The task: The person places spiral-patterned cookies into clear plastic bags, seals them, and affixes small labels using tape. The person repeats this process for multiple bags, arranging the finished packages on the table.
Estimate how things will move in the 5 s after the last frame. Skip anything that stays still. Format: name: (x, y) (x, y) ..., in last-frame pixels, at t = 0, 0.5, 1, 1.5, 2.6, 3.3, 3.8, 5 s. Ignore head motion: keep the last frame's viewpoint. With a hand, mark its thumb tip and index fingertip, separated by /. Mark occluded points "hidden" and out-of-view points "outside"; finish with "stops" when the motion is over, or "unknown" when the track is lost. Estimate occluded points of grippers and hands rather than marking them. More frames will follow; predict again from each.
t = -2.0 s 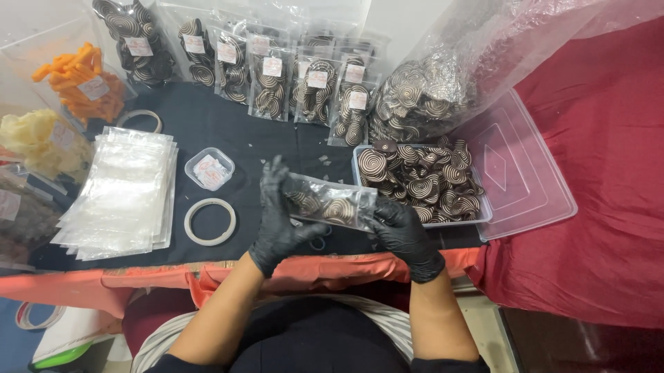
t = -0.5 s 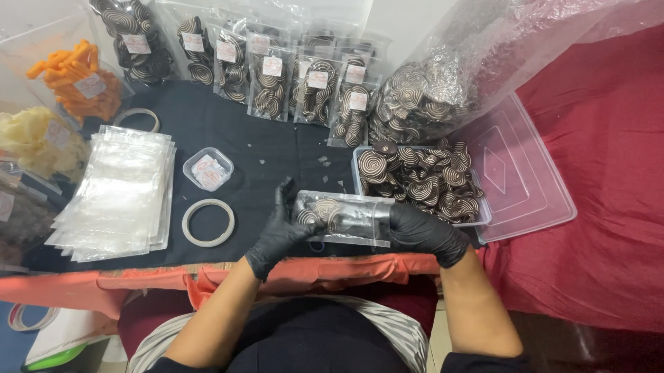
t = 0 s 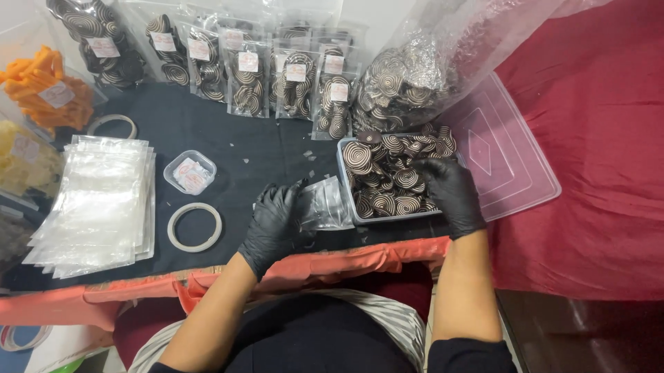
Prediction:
clear plastic zip bag of spiral cookies: (309, 208) (310, 206) (309, 207) (314, 211) (309, 211) (308, 204) (308, 201) (324, 225)
spiral-patterned cookie: hidden hidden (362, 199) (340, 213) hidden hidden hidden hidden
spiral-patterned cookie: hidden hidden hidden hidden hidden (392, 169) (354, 188) (340, 202)
left hand: (310, 238)/(306, 181) (305, 226)/(308, 178) (313, 241)/(309, 175) (323, 240)/(322, 183) (322, 230)/(316, 182) (318, 212)/(314, 171) (319, 209)/(311, 171) (322, 227)/(325, 208)
right hand: (417, 172)/(410, 167) (398, 185)/(392, 175) (381, 200)/(380, 195) (355, 209)/(360, 196) (391, 182)/(390, 167) (392, 181)/(404, 172) (347, 200)/(348, 188) (358, 200)/(354, 191)

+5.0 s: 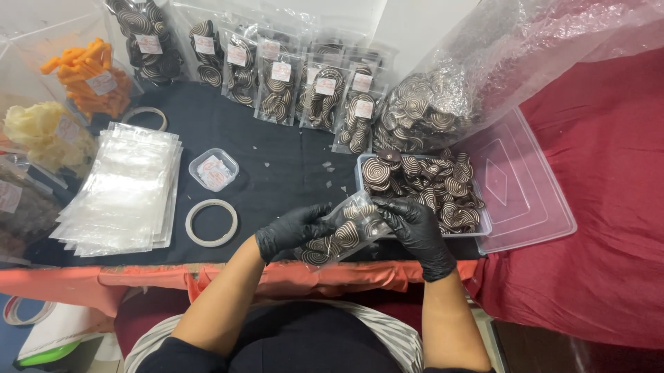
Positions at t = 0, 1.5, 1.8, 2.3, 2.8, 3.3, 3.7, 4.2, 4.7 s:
clear plastic zip bag of spiral cookies: (340, 232) (339, 250) (340, 253) (342, 260) (344, 255) (347, 257) (342, 253) (343, 256) (345, 258)
spiral-patterned cookie: (359, 211) (351, 220) (349, 225) (351, 228) (346, 231) hidden hidden hidden hidden
left hand: (337, 234)/(341, 216) (346, 248)/(348, 241) (348, 251)/(347, 242) (348, 226)/(354, 241) (350, 247)/(355, 241) (350, 260)/(351, 253) (339, 254)/(342, 248) (337, 236)/(342, 241) (332, 233)/(339, 238)
right hand: (377, 211)/(374, 202) (361, 220)/(361, 210) (364, 224)/(364, 210) (364, 216)/(363, 220) (362, 225)/(362, 221) (368, 237)/(369, 218) (369, 233)/(374, 223) (366, 242)/(369, 238) (364, 240)/(363, 228)

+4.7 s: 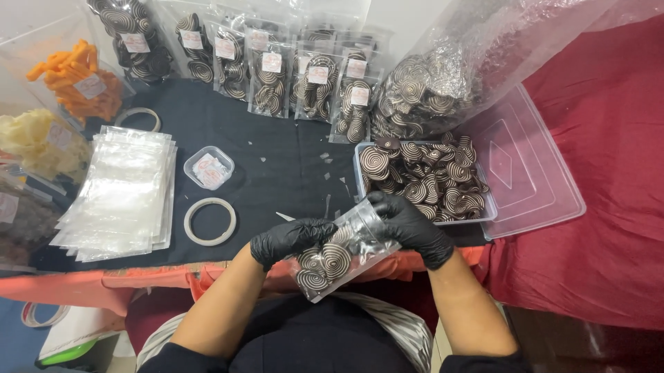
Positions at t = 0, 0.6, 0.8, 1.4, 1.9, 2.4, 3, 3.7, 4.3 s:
clear plastic zip bag of spiral cookies: (343, 252) (329, 225) (323, 224) (323, 223) (328, 227) (328, 226) (325, 228) (323, 242) (320, 239)
spiral-patterned cookie: hidden hidden hidden (412, 169) (354, 206) (350, 207) (344, 212) (342, 224) (336, 220)
left hand: (330, 227)/(338, 232) (334, 231)/(336, 214) (329, 227)/(328, 213) (333, 231)/(333, 216) (338, 236)/(339, 219) (331, 240)/(333, 224) (333, 230)/(332, 209) (330, 201)/(339, 214) (325, 193)/(335, 208)
right hand: (361, 234)/(360, 221) (401, 212)/(406, 200) (409, 193)/(408, 188) (417, 180)/(417, 163) (365, 201)/(356, 187) (362, 197)/(355, 191) (353, 210)/(352, 201) (348, 217)/(353, 211) (337, 213)/(341, 203)

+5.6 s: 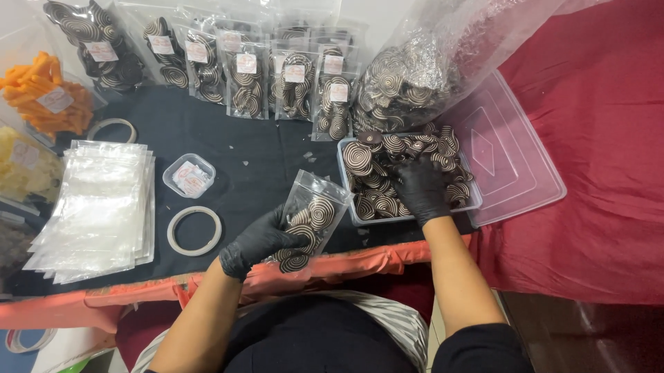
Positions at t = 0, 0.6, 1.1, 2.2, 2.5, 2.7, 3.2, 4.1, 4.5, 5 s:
clear plastic zip bag of spiral cookies: (307, 222) (306, 223) (312, 222) (318, 233) (320, 235) (319, 240) (321, 262) (316, 253) (314, 254) (309, 249)
spiral-patterned cookie: (321, 212) (319, 214) (324, 215) (332, 225) (333, 225) (332, 229) (339, 251) hidden hidden hidden
spiral-patterned cookie: hidden hidden hidden (357, 188) (345, 199) (340, 208) (335, 226) hidden hidden hidden
left hand: (312, 242)/(313, 208) (310, 245)/(312, 213) (314, 245)/(317, 216) (317, 254)/(322, 219) (319, 255)/(325, 222) (320, 259)/(327, 230) (323, 261)/(330, 245) (332, 231)/(328, 213) (333, 225)/(331, 215) (324, 217)/(320, 211)
right hand: (394, 181)/(395, 176) (408, 180)/(409, 167) (382, 171)/(391, 158) (366, 190)/(368, 173) (358, 194)/(359, 185) (355, 204)/(354, 197) (342, 227)/(342, 212) (333, 225)/(338, 201) (332, 226)/(335, 221) (333, 224)/(332, 216)

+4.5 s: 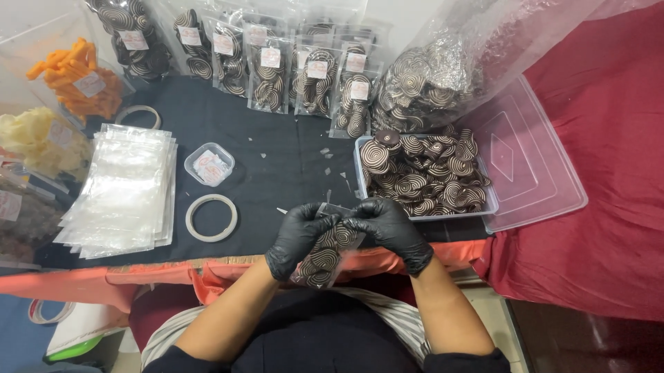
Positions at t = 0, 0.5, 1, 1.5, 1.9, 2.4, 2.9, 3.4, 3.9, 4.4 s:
clear plastic zip bag of spiral cookies: (327, 247) (322, 241) (318, 246) (325, 257) (317, 259) (321, 260) (316, 251) (308, 207) (306, 205) (304, 203)
left hand: (347, 219)/(345, 209) (339, 210)/(335, 204) (344, 219)/(341, 210) (331, 204)/(332, 215) (336, 209)/(336, 221) (335, 209)/(340, 221) (328, 200)/(333, 203) (312, 162)/(323, 156) (309, 158)/(319, 148) (300, 151)/(312, 150)
right hand: (345, 220)/(349, 215) (347, 218)/(346, 210) (340, 223)/(340, 216) (347, 223)/(349, 206) (338, 233)/(344, 214) (343, 217)/(350, 214) (338, 210)/(343, 204) (327, 185)/(330, 176) (330, 185)/(329, 181) (322, 172)/(321, 157)

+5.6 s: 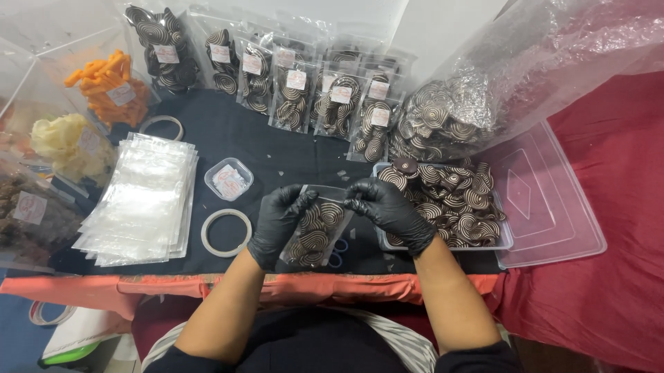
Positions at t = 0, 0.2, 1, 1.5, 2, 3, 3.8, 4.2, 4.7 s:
clear plastic zip bag of spiral cookies: (315, 227) (323, 190) (305, 176) stops
small white paper label: hidden hidden hidden hidden hidden (297, 205) (298, 213) (281, 206) (281, 206)
left hand: (320, 194)/(317, 188) (318, 217)/(306, 180) (305, 216)/(296, 190) (293, 208)/(286, 190) (303, 207)/(298, 195) (293, 206)/(283, 193) (216, 218)/(209, 208) (244, 247)/(236, 236) (245, 255)/(237, 242)
right hand: (345, 199)/(342, 196) (345, 168)/(349, 151) (242, 182)/(235, 171) (228, 187)/(225, 173) (232, 176)/(229, 171) (289, 193)/(285, 184) (299, 207)/(298, 204) (285, 211)/(293, 206) (279, 202)/(278, 196)

